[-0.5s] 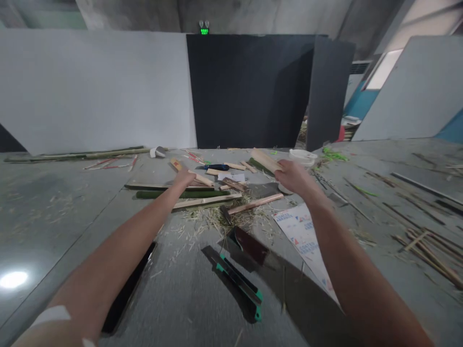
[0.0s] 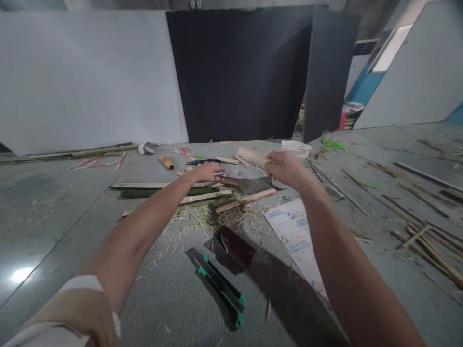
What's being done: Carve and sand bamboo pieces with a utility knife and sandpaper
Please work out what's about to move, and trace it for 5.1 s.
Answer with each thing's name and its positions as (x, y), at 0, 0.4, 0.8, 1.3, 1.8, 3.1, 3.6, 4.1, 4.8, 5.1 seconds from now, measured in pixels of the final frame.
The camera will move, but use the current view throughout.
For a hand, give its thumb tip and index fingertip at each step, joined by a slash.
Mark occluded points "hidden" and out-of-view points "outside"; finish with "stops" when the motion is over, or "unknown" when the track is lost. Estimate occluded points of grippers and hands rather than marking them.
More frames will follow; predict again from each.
wide flat bamboo piece: (253, 157) (254, 154) (253, 153) (250, 155) (224, 162) hidden hidden (234, 152) (168, 241) (163, 264)
left hand: (223, 175)/(224, 169) (223, 172)/(224, 167) (222, 173)/(222, 167) (228, 177)/(229, 171) (226, 155)/(230, 154) (225, 170)/(226, 164) (239, 167)/(237, 161) (237, 147)/(235, 147) (168, 208)/(185, 217) (156, 231)/(177, 245)
right hand: (266, 167)/(267, 172) (266, 165)/(267, 170) (268, 164)/(267, 170) (264, 167)/(265, 170) (231, 183)/(234, 198) (239, 203)/(248, 208) (240, 200)/(250, 208) (238, 198)/(248, 207) (235, 198)/(242, 203) (221, 224)/(229, 229)

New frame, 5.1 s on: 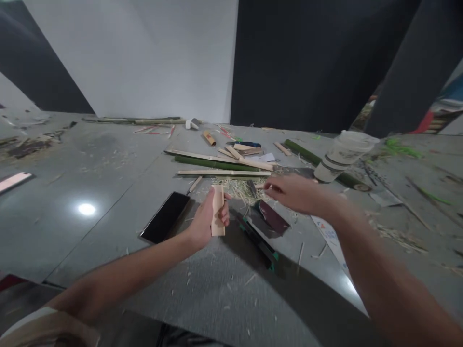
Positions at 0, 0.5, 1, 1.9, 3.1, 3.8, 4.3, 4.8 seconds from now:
wide flat bamboo piece: (218, 210) (213, 212) (214, 215) (228, 219) (232, 219) (226, 218) stops
green and black utility knife: (259, 243) (259, 243) (255, 223) (250, 229) (245, 236) (244, 235) (249, 231) (251, 227)
left hand: (215, 185)/(229, 200) (211, 190)/(222, 201) (213, 196)/(223, 202) (225, 202)/(235, 202) (232, 210)/(240, 199) (225, 204)/(232, 202) (223, 201)/(229, 200) (226, 204)/(234, 207)
right hand: (266, 194)/(272, 201) (248, 232)/(253, 228) (256, 227)/(260, 225) (245, 223)/(247, 228) (237, 233)/(237, 237) (240, 238)/(239, 239) (246, 235)/(247, 236) (247, 230)/(248, 231)

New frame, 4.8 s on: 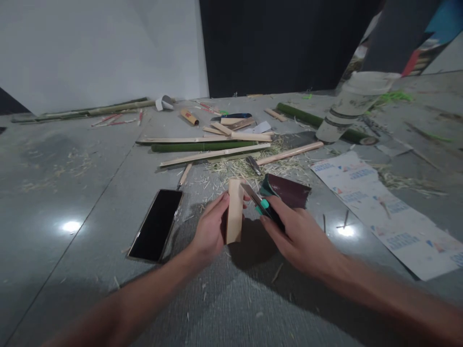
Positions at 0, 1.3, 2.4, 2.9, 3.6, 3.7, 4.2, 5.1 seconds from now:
green and black utility knife: (271, 213) (271, 214) (267, 221) (271, 213) (271, 215) (271, 215) (269, 218) (265, 226)
left hand: (232, 191)/(241, 193) (239, 196)/(247, 194) (238, 195)/(244, 189) (239, 197)/(243, 192) (241, 198)/(245, 190) (241, 198)/(245, 190) (241, 197)/(247, 190) (234, 193)/(244, 187)
right hand: (263, 217)/(265, 218) (263, 218)/(263, 221) (259, 225)/(261, 228) (262, 218)/(264, 222) (261, 220)/(266, 225) (261, 219)/(266, 225) (258, 223)/(265, 231) (257, 231)/(260, 235)

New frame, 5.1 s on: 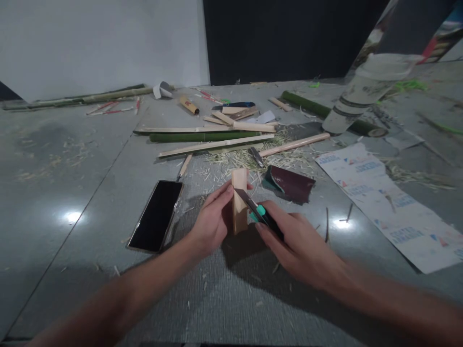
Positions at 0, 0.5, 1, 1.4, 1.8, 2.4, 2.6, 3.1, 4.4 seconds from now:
wide flat bamboo piece: (239, 200) (233, 195) (234, 196) (234, 197) (239, 201) (232, 196) (231, 195) (230, 194) (239, 200)
green and black utility knife: (267, 219) (266, 217) (271, 210) (273, 208) (274, 205) (269, 211) (268, 212) (266, 216) (275, 204)
left hand: (236, 185)/(247, 179) (227, 178)/(236, 171) (228, 179)/(236, 175) (230, 180)/(235, 180) (238, 185)/(242, 183) (228, 180)/(233, 179) (226, 179)/(233, 175) (224, 179)/(233, 175) (239, 185)/(243, 179)
right hand: (259, 223)/(262, 228) (259, 222)/(263, 226) (263, 215)/(267, 220) (264, 213)/(270, 219) (266, 210)/(270, 214) (262, 215)/(266, 218) (262, 216)/(265, 220) (261, 221)/(262, 223) (266, 209)/(272, 213)

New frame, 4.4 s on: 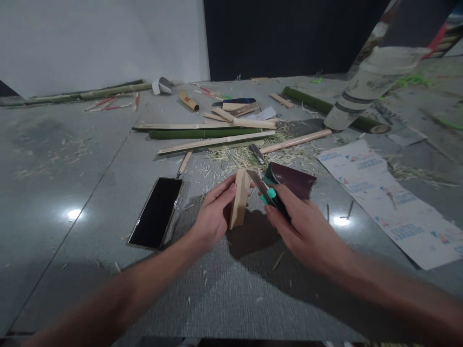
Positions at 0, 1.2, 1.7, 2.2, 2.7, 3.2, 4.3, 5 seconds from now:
green and black utility knife: (276, 201) (272, 204) (271, 205) (272, 205) (270, 207) (266, 213) (272, 209) (266, 218)
left hand: (240, 182)/(244, 176) (231, 179)/(231, 174) (230, 179)/(231, 173) (232, 179)/(231, 173) (230, 179)/(232, 173) (231, 178)/(234, 173) (242, 184)/(245, 177) (235, 180)/(239, 175)
right hand: (267, 206)/(273, 210) (265, 208)/(268, 212) (264, 210)/(267, 212) (265, 209)/(268, 212) (264, 212)/(265, 213) (262, 218)/(262, 219) (264, 215)/(264, 217) (260, 222)/(259, 222)

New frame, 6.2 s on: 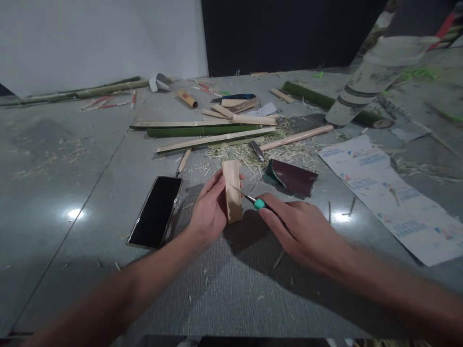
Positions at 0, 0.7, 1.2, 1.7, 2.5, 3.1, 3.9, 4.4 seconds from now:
wide flat bamboo piece: (233, 191) (234, 192) (233, 192) (231, 192) (232, 192) (233, 200) (235, 210) (234, 211)
green and black utility knife: (268, 209) (267, 209) (276, 201) (281, 194) (283, 194) (285, 189) (274, 203) (273, 205)
left hand: (227, 175)/(230, 170) (228, 175)/(231, 171) (230, 176)/(231, 170) (229, 175)/(229, 168) (227, 174)/(229, 168) (233, 178)/(238, 173) (249, 197)/(246, 202) (257, 197)/(244, 203)
right hand: (259, 210)/(262, 216) (258, 209)/(264, 217) (266, 201)/(271, 209) (272, 195)/(275, 203) (274, 193)/(279, 206) (275, 188)/(281, 198) (262, 207)/(262, 197) (263, 208)/(266, 203)

